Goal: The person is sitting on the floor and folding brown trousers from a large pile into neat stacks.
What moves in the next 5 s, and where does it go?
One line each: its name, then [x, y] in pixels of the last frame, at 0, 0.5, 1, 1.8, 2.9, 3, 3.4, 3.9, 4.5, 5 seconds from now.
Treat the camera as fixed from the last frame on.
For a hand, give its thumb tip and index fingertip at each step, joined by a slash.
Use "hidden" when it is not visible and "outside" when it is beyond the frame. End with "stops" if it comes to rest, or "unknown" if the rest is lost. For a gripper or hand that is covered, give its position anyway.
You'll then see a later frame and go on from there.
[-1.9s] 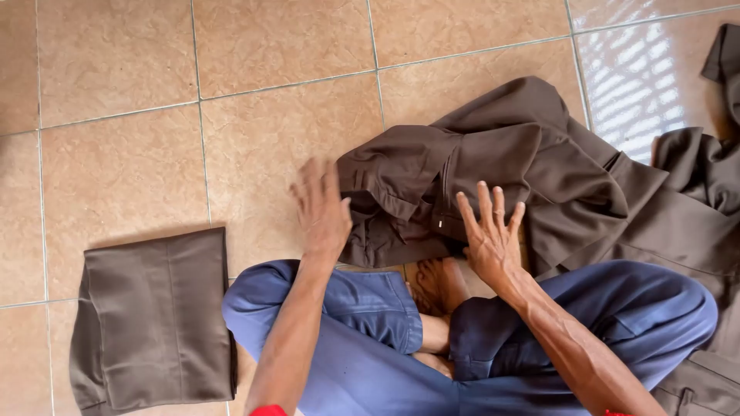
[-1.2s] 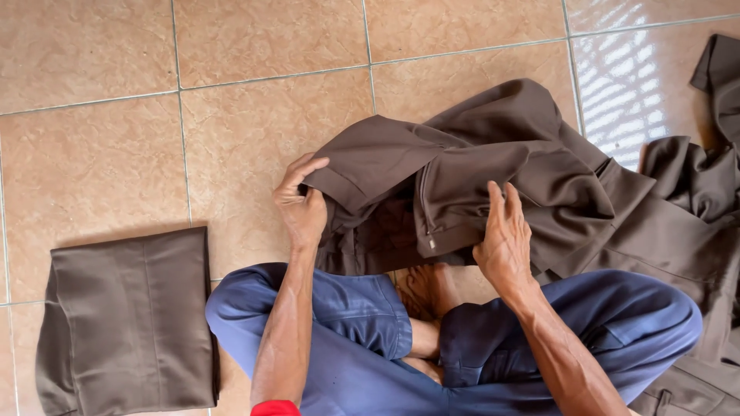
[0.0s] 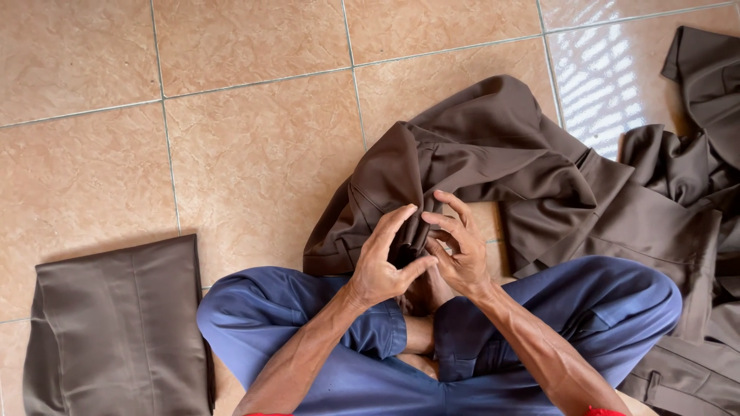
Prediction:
brown trousers: [480, 156] [480, 162] [435, 172] [404, 193] [407, 193] [401, 188] [399, 188] [394, 207] [358, 203] [398, 199]
left hand: [433, 254]/[412, 204] [246, 216]/[265, 197] [237, 208]/[238, 208] [258, 207]/[254, 197] [188, 229]/[190, 225] [164, 233]/[162, 235] [157, 237]/[157, 237] [145, 234]/[145, 229] [143, 241]/[130, 223] [229, 134]/[226, 114]
right hand: [426, 235]/[427, 214] [431, 220]/[437, 203] [388, 206]/[400, 174] [323, 218]/[326, 224] [345, 199]/[338, 180] [356, 195]/[360, 183] [352, 180]/[345, 177] [335, 292]/[338, 255] [480, 189]/[483, 190] [503, 151]/[504, 156]

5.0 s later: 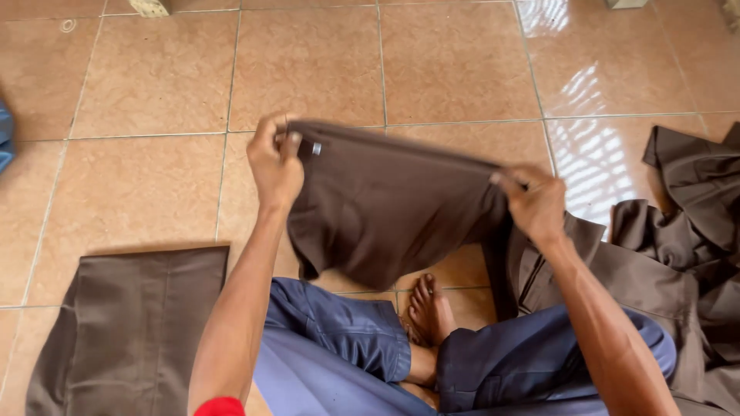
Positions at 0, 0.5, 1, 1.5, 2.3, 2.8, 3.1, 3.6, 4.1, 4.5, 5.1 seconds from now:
brown trousers: [416, 202] [430, 154] [439, 188] [434, 187] [402, 168] [381, 183] [381, 183] [351, 158] [377, 198] [384, 181] [372, 174]
left hand: [296, 135]/[299, 120] [239, 197]/[248, 191] [241, 245]/[242, 240] [356, 241]/[361, 223] [297, 191]/[303, 169] [288, 193]/[297, 174] [288, 193]/[296, 173] [292, 195]/[296, 166] [278, 200]/[279, 166] [285, 189]/[294, 164] [257, 210]/[267, 192]
right hand: [499, 176]/[500, 180] [435, 219]/[427, 220] [405, 240]/[401, 240] [402, 234]/[398, 233] [455, 229]/[462, 215] [429, 271]/[427, 270] [417, 279]/[424, 266] [521, 185]/[520, 175] [524, 210]/[513, 192] [521, 154]/[506, 152] [468, 232]/[456, 229]

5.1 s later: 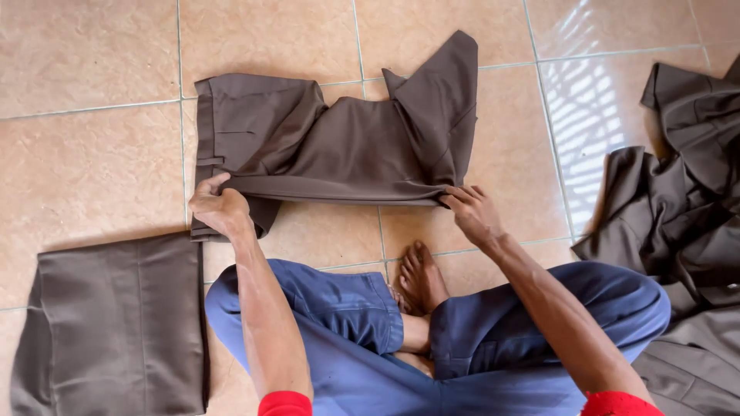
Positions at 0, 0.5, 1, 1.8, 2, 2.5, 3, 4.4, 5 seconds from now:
brown trousers: [347, 144] [358, 156] [360, 153] [358, 151] [352, 152] [356, 155] [358, 157] [354, 163] [352, 160]
left hand: [222, 195]/[230, 174] [408, 227]/[408, 192] [371, 212]/[380, 190] [359, 205]/[367, 184] [346, 203]/[352, 181] [328, 200]/[333, 183] [317, 200]/[318, 183] [333, 196]/[336, 181] [326, 197]/[328, 181]
right hand: [456, 200]/[443, 198] [419, 216]/[408, 218] [405, 228]/[408, 201] [505, 154]/[489, 146] [503, 156]/[492, 150] [548, 156]/[534, 159] [497, 150]/[491, 147] [496, 201]/[509, 210] [500, 227]/[497, 241]

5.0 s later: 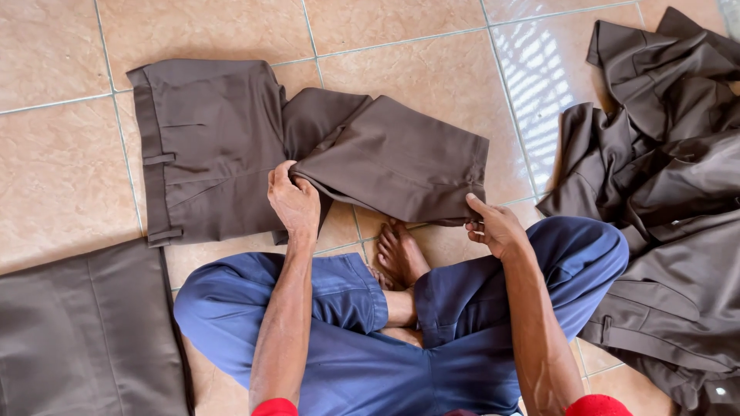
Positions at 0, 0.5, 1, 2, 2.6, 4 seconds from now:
brown trousers: [318, 141] [315, 144] [309, 147] [310, 146] [325, 124] [325, 117]
left hand: [295, 181]/[295, 165] [291, 182]/[293, 165] [287, 180]/[288, 164] [285, 180]/[285, 162] [287, 140]/[304, 117] [352, 178]/[349, 169]
right hand: [469, 196]/[468, 210] [451, 225]/[454, 237] [419, 252]/[431, 227] [437, 244]/[438, 239] [588, 106]/[573, 88] [490, 141]/[499, 136]

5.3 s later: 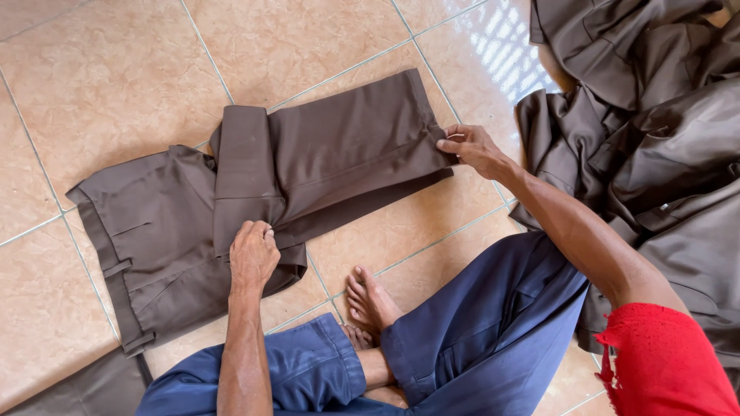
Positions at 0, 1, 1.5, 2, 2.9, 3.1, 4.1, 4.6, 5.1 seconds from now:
brown trousers: [257, 196] [272, 196] [291, 200] [306, 180] [269, 190] [267, 186] [271, 182] stops
left hand: [269, 234]/[269, 235] [291, 242]/[292, 242] [208, 298]/[202, 320] [193, 300]/[162, 291] [247, 245]/[256, 259] [251, 245]/[251, 264] [294, 239]/[301, 245] [294, 240]/[298, 247] [299, 245]/[299, 259]
right hand: [436, 144]/[439, 139] [433, 166]/[438, 160] [463, 147]/[471, 146] [504, 149]/[511, 143] [486, 151]/[490, 149] [490, 148]/[496, 144] [488, 154]/[496, 145] [489, 152]/[492, 148] [492, 150]/[500, 143]

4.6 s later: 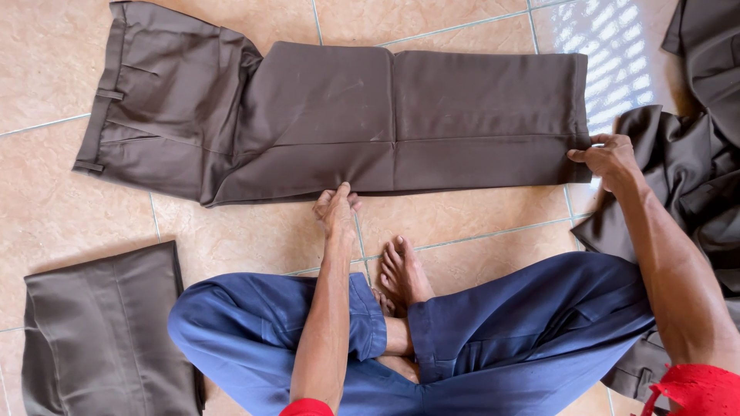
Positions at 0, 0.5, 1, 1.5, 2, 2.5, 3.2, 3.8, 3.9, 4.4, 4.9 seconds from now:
brown trousers: [335, 121] [340, 123] [332, 118] [337, 119] [329, 122] [331, 120] [340, 116] [299, 100] [286, 98] [239, 101] [263, 113]
left hand: [345, 184]/[346, 193] [347, 191]/[343, 205] [382, 183]/[374, 166] [417, 114]/[405, 87] [395, 84]/[392, 50] [402, 84]/[406, 39] [416, 87]/[408, 52] [418, 85]/[414, 51] [407, 86]/[402, 53] [268, 161]/[283, 160] [308, 168]/[312, 178]
right hand: [573, 153]/[578, 150] [578, 151]/[588, 147] [576, 136]/[584, 131] [594, 119]/[603, 120] [586, 127]/[604, 131] [584, 128]/[600, 132] [664, 71]/[672, 9] [403, 21]/outside [386, 8]/outside [282, 80]/[292, 78] [429, 152]/[443, 152]

